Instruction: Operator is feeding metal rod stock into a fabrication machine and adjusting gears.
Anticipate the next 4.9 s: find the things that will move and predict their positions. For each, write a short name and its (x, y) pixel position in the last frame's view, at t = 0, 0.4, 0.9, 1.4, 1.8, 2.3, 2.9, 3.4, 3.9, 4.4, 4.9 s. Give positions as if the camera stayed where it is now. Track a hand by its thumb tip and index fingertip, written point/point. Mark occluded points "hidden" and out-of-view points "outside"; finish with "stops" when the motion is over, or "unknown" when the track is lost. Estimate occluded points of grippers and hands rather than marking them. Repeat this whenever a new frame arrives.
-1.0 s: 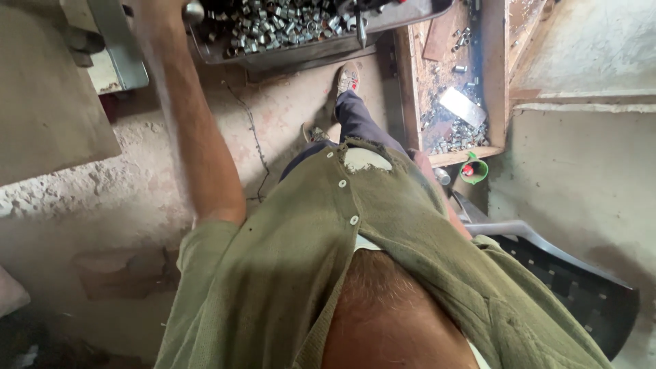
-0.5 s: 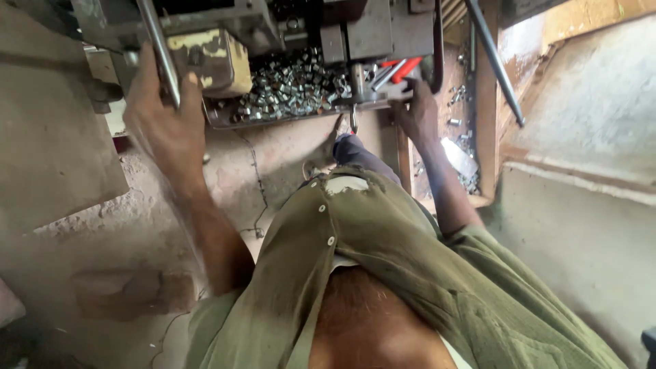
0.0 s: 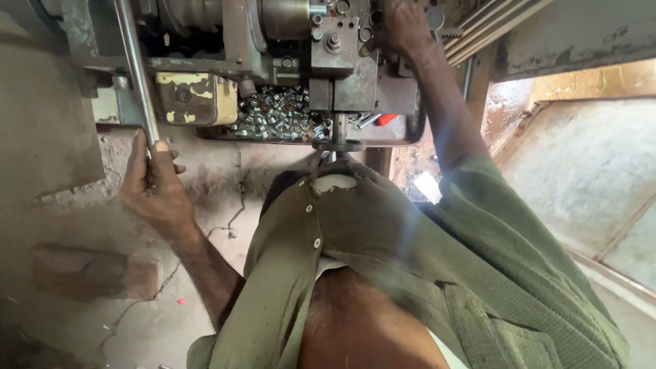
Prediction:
long steel lever with knob end: (135, 64) (141, 73) (143, 81) (147, 87) (146, 85) (149, 89) (156, 116) (131, 121) (127, 117) (125, 110) (126, 111)
left hand: (159, 145)/(139, 128) (164, 151)/(143, 141) (165, 153)/(146, 143) (169, 155)/(148, 146) (167, 156)/(148, 145) (169, 155)/(149, 147) (159, 164)/(146, 152) (139, 175)/(123, 155) (152, 197)/(136, 163) (153, 203)/(139, 172) (145, 198)/(134, 163)
right hand: (370, 46)/(392, 14) (368, 32)/outside outside (336, 3)/(332, 1) outside outside (296, 137)/(289, 127) (273, 96)/(272, 70) (269, 83)/(268, 68) (272, 91)/(279, 86) (260, 119)/(257, 91)

